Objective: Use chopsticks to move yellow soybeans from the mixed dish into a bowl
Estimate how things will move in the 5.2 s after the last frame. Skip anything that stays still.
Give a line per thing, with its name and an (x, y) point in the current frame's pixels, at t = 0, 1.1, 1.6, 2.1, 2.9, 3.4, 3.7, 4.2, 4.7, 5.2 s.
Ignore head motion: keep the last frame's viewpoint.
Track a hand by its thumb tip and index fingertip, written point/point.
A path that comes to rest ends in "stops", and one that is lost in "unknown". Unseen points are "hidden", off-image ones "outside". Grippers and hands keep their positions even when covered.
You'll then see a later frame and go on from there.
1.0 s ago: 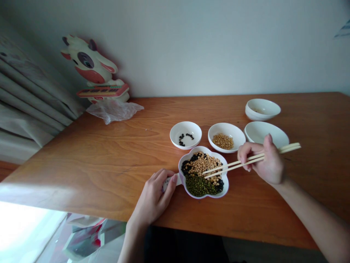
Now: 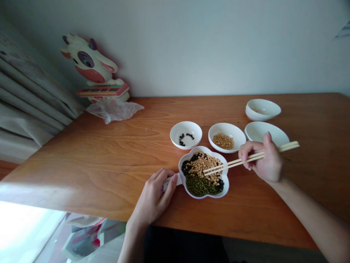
pair of wooden chopsticks: (252, 158) (247, 160) (246, 160) (246, 160) (285, 143) (266, 153) (250, 158) (251, 157) (253, 157) (257, 156)
right hand: (267, 134)/(245, 161) (258, 136)/(241, 163) (258, 136)/(239, 164) (258, 137)/(240, 164) (325, 124)/(280, 141) (281, 131)/(252, 150) (263, 139)/(238, 160) (264, 136)/(239, 160) (260, 138)/(241, 160) (271, 130)/(249, 160)

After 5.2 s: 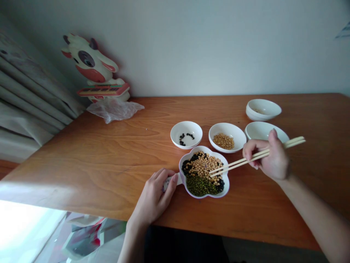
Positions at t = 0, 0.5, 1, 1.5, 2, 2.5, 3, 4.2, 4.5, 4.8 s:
pair of wooden chopsticks: (258, 156) (258, 159) (270, 155) (280, 139) (260, 144) (258, 159) (259, 160) (283, 152) (285, 148) (270, 156)
right hand: (271, 131)/(250, 161) (267, 137)/(247, 165) (287, 132)/(262, 158) (303, 120)/(270, 136) (262, 130)/(256, 146) (268, 135)/(244, 165) (275, 138)/(245, 165) (311, 130)/(270, 152) (317, 127)/(268, 142) (297, 132)/(255, 157)

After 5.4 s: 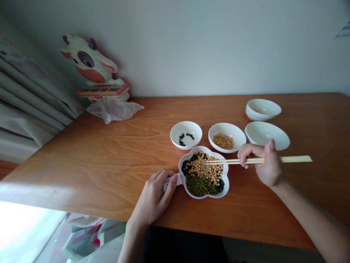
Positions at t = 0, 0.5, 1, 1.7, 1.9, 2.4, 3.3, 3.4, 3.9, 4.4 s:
pair of wooden chopsticks: (258, 161) (257, 161) (259, 161) (272, 163) (270, 162) (271, 160) (253, 162) (250, 162) (252, 162) (245, 164)
right hand: (273, 141)/(243, 165) (274, 142)/(244, 167) (279, 141)/(246, 166) (299, 144)/(254, 169) (296, 143)/(253, 169) (298, 138)/(255, 166) (279, 142)/(241, 165) (270, 144)/(237, 166) (274, 144)/(239, 166) (258, 147)/(233, 168)

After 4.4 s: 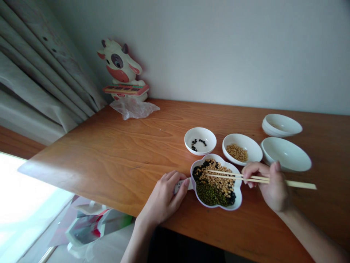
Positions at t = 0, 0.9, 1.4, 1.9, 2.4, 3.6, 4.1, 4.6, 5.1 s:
pair of wooden chopsticks: (261, 180) (263, 182) (263, 183) (285, 181) (296, 176) (288, 181) (299, 174) (267, 181) (271, 181)
right hand: (278, 164)/(247, 181) (285, 166)/(249, 185) (275, 167)/(248, 186) (319, 166)/(269, 180) outside/(282, 172) (321, 164)/(273, 181) outside/(285, 172) (283, 166)/(251, 182) (295, 165)/(256, 182)

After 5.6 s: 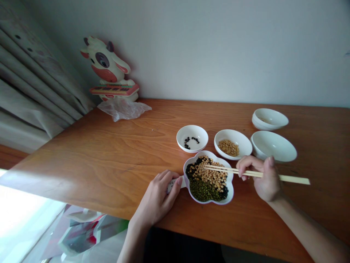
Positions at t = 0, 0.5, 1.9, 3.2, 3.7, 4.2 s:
right hand: (273, 159)/(243, 177) (269, 159)/(242, 177) (275, 158)/(245, 179) (274, 156)/(245, 178) (276, 157)/(242, 176) (284, 156)/(247, 176)

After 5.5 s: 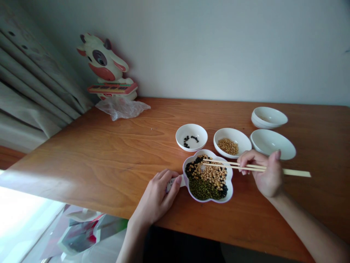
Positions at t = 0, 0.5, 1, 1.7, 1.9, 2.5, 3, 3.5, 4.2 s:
right hand: (253, 161)/(242, 165) (255, 157)/(240, 166) (270, 153)/(239, 172) (269, 153)/(240, 172) (278, 152)/(245, 172) (274, 152)/(242, 172) (271, 155)/(239, 172) (244, 165)/(235, 158) (244, 164)/(235, 156)

